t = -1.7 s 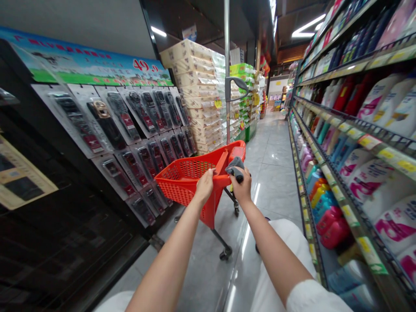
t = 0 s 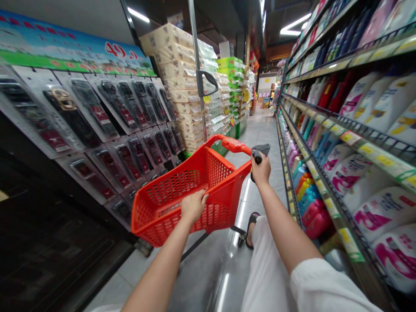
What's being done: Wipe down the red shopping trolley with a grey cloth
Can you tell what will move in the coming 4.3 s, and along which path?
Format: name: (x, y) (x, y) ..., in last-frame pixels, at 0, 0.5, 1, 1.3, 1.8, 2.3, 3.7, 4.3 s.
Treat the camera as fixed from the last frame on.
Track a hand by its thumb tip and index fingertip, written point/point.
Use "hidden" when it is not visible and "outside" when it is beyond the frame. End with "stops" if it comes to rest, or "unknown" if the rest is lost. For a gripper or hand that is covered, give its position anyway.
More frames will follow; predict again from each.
red shopping trolley: (194, 198) (194, 193) (191, 202) (191, 210) (192, 215) (193, 217) (194, 232) (194, 233)
grey cloth: (260, 153) (254, 157) (244, 165) (244, 159) (230, 169) (222, 182) (167, 179) (163, 181)
left hand: (207, 195)/(204, 200) (211, 194)/(210, 199) (214, 198)/(208, 211) (219, 197)/(217, 211) (206, 196)/(209, 200) unknown
right hand: (252, 155)/(254, 151) (243, 166)/(239, 159) (240, 176)/(231, 169) (236, 167)/(233, 163) (225, 181)/(220, 176) (222, 194)/(214, 191) (168, 182)/(159, 176) (159, 183)/(152, 176)

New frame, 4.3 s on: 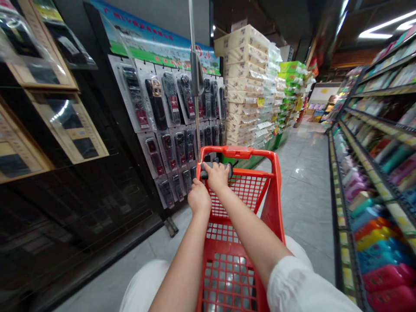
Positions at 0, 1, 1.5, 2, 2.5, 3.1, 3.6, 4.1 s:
grey cloth: (213, 171) (274, 141) (273, 169) (269, 144) (232, 148) (245, 151) (225, 148) (205, 151)
left hand: (199, 185)/(196, 182) (201, 184)/(197, 171) stops
right hand: (210, 172)/(205, 164) (279, 147)/(274, 136) (275, 185)/(265, 171) (262, 147)/(265, 145) (220, 148)/(220, 145) (250, 160)/(239, 150) (217, 150)/(217, 147) (206, 156)/(198, 149)

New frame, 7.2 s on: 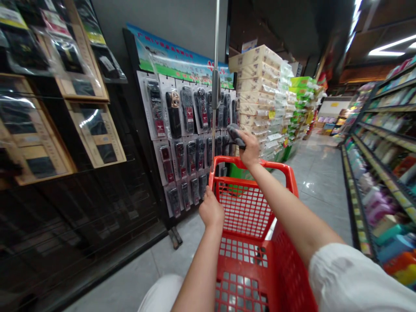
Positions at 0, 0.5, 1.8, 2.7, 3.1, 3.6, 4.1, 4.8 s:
grey cloth: (235, 135) (225, 165) (255, 161) (278, 160) (287, 173) (288, 172) (278, 175) (225, 179)
right hand: (239, 148)/(233, 137) (222, 163)/(216, 162) (265, 166)/(254, 157) (283, 169)/(277, 171) (289, 189)/(285, 187) (289, 187)/(282, 182) (280, 189)/(271, 175) (224, 186)/(219, 176)

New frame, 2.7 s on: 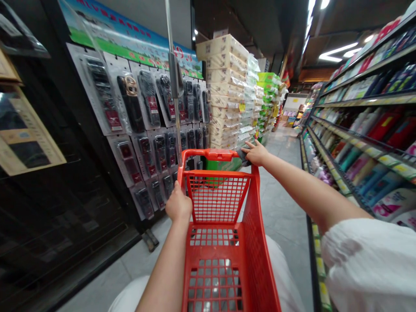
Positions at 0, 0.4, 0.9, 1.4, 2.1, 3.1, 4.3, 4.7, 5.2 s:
grey cloth: (246, 153) (252, 164) (253, 163) (245, 166) (196, 175) (180, 177) (188, 197) (188, 207) (188, 224)
right hand: (250, 161)/(246, 163) (254, 178)/(252, 177) (255, 177)/(249, 173) (246, 179)/(238, 167) (194, 182)/(189, 173) (188, 185)/(178, 178) (183, 202)/(184, 200) (181, 210)/(181, 208) (183, 217)/(183, 219)

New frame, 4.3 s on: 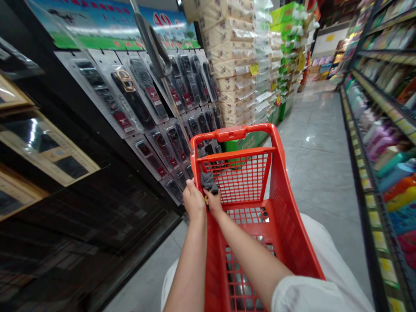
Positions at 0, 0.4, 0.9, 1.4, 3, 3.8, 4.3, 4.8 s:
red shopping trolley: (247, 217) (246, 218) (245, 219) (246, 222) (246, 220) (245, 220) (245, 224) (246, 229)
grey cloth: (209, 183) (210, 192) (214, 208) (212, 201) (254, 165) (206, 173) (208, 197) (210, 232)
right hand: (204, 189)/(205, 186) (204, 195)/(204, 194) (207, 202)/(208, 203) (206, 204)/(206, 202) (245, 173)/(252, 160) (198, 175)/(200, 172) unknown

